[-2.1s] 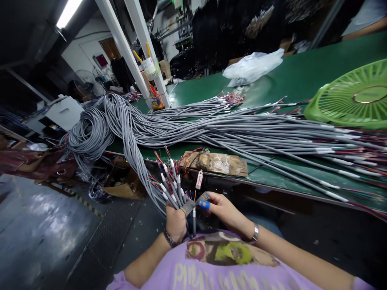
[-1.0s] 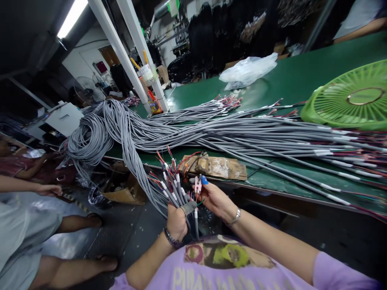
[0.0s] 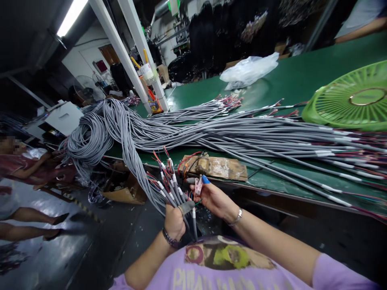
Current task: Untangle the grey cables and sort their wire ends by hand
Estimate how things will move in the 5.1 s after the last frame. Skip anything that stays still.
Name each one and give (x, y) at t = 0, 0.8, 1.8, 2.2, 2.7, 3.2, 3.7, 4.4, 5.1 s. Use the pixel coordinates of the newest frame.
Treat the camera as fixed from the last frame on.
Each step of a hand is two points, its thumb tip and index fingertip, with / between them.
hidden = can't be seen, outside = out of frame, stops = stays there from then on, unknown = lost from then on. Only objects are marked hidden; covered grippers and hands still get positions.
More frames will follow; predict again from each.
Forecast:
bundle of grey cables: (174, 194) (174, 195) (171, 199) (175, 196) (174, 195) (176, 192) (175, 199) (178, 205) (175, 202)
single grey cable: (194, 222) (194, 223) (193, 226) (195, 223) (194, 224) (197, 222) (195, 226) (196, 232) (194, 229)
left hand: (192, 200)/(188, 198) (192, 202)/(187, 199) (190, 205)/(185, 200) (193, 200)/(187, 196) (193, 204)/(188, 201) (197, 199)/(190, 194) (193, 205)/(188, 203) (199, 213)/(194, 204) (194, 207)/(190, 202)
right hand: (201, 176)/(194, 184) (203, 176)/(197, 182) (200, 205)/(203, 207) (205, 180)/(201, 188) (202, 176)/(198, 184) (202, 177)/(197, 182) (207, 183)/(204, 192) (192, 208)/(195, 209) (193, 206)/(197, 208)

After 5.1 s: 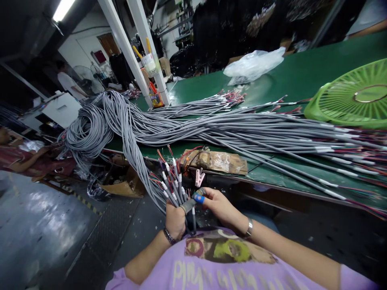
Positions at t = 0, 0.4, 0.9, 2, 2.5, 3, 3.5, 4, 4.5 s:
bundle of grey cables: (175, 193) (174, 192) (173, 186) (172, 188) (175, 184) (175, 186) (175, 193) (172, 191) (178, 186)
single grey cable: (193, 219) (193, 216) (194, 211) (193, 213) (195, 210) (194, 213) (194, 218) (195, 215) (200, 212)
left hand: (194, 199)/(190, 194) (193, 195)/(189, 192) (191, 191)/(188, 189) (191, 192)/(188, 192) (195, 188)/(189, 184) (195, 191)/(188, 190) (195, 197)/(191, 196) (193, 197)/(190, 194) (200, 195)/(194, 192)
right hand: (194, 197)/(197, 200) (196, 196)/(199, 199) (205, 175)/(200, 185) (202, 174)/(197, 178) (205, 170)/(196, 179) (209, 173)/(198, 181) (195, 193)/(199, 197) (203, 174)/(198, 180) (201, 170)/(196, 177)

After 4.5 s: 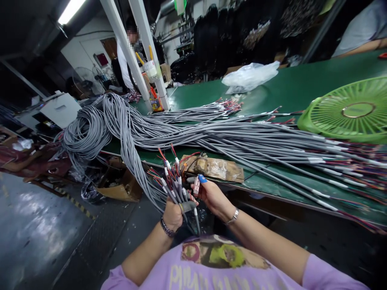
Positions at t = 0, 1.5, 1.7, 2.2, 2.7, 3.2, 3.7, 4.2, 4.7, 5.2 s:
bundle of grey cables: (175, 192) (164, 203) (163, 207) (172, 211) (168, 212) (155, 206) (173, 199) (178, 202) (179, 202) (171, 199)
single grey cable: (197, 220) (206, 234) (213, 254) hidden hidden hidden hidden hidden hidden hidden
single grey cable: hidden hidden hidden (185, 210) (187, 218) (192, 221) (190, 211) (191, 213) (190, 215) (188, 212)
left hand: (197, 202)/(191, 199) (184, 215)/(182, 210) (185, 220)/(179, 208) (194, 233)/(187, 212) (189, 228)/(185, 219) (172, 214)/(170, 219) (190, 208)/(191, 205) (197, 214)/(193, 207) (198, 216)/(196, 213) (189, 206)/(189, 212)
right hand: (198, 176)/(193, 183) (218, 218)/(222, 225) (233, 228)/(233, 230) (186, 222)/(189, 222) (187, 223)/(189, 228) (192, 223)/(194, 224) (187, 219)/(192, 220) (190, 209)/(194, 209) (191, 209)/(195, 211) (193, 205)/(195, 209)

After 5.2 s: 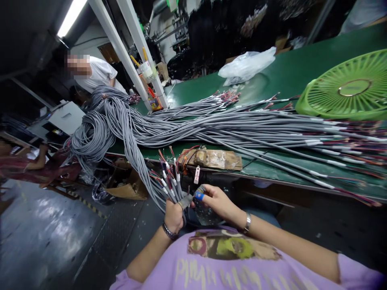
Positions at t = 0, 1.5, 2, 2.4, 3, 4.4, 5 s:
bundle of grey cables: (174, 191) (171, 189) (179, 181) (183, 180) (180, 185) (180, 182) (178, 186)
single grey cable: (190, 201) (192, 196) (196, 194) (200, 195) (198, 198) (200, 193) (197, 197)
left hand: (191, 195)/(191, 201) (188, 194)/(188, 199) (195, 191)/(193, 194) (199, 191)/(197, 193) (197, 194)/(195, 198) (197, 188)/(197, 194) (194, 192)/(193, 199)
right hand: (194, 194)/(197, 198) (201, 190)/(202, 197) (199, 171)/(198, 179) (200, 168)/(194, 174) stops

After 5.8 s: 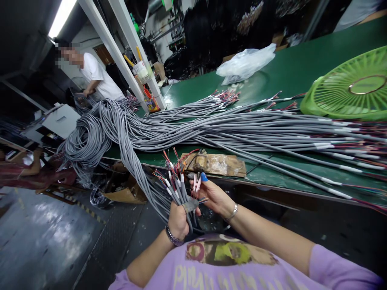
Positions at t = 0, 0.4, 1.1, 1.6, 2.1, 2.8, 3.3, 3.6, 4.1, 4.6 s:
bundle of grey cables: (178, 192) (174, 196) (176, 197) (177, 199) (174, 200) (177, 197) (176, 199) (173, 200) (175, 199) (173, 190)
single grey cable: (200, 202) (196, 204) (195, 206) (195, 208) (196, 206) (196, 207) (195, 207) (193, 206) (196, 210) (194, 199)
left hand: (196, 201)/(196, 206) (192, 204)/(193, 209) (195, 201)/(196, 210) (198, 205)/(198, 212) (192, 205)/(192, 211) (197, 201)/(196, 208) (194, 202)/(197, 212) (191, 202)/(193, 212) (193, 205)/(194, 215) (191, 199)/(190, 201)
right hand: (199, 173)/(194, 179) (199, 177)/(194, 181) (193, 199)/(197, 202) (193, 201)/(196, 202) (202, 186)/(204, 191) (193, 197)/(195, 203) (194, 199)/(197, 205) (194, 200)/(199, 203) (193, 200)/(194, 202) (198, 179)/(198, 188)

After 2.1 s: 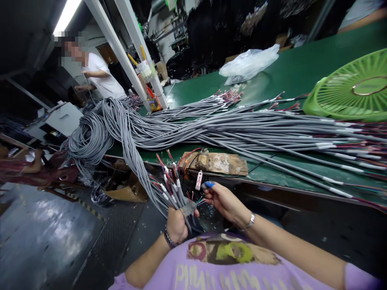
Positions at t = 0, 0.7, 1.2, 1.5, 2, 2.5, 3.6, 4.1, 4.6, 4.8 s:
bundle of grey cables: (176, 197) (180, 194) (178, 195) (175, 196) (178, 196) (176, 187) (180, 197) (179, 197) (179, 198) (175, 198)
left hand: (194, 202)/(194, 208) (199, 198)/(198, 205) (197, 198)/(199, 209) (193, 199)/(195, 209) (195, 202)/(196, 212) (193, 196)/(192, 198) (198, 203)/(198, 211) (197, 202)/(198, 210) (198, 205)/(197, 208) (194, 201)/(193, 208)
right hand: (204, 183)/(206, 189) (196, 194)/(197, 200) (196, 196)/(199, 202) (197, 197)/(201, 200) (195, 197)/(196, 199) (201, 177)/(200, 186) (199, 200)/(204, 204) (201, 194)/(203, 201) (193, 199)/(198, 204) (196, 200)/(201, 204)

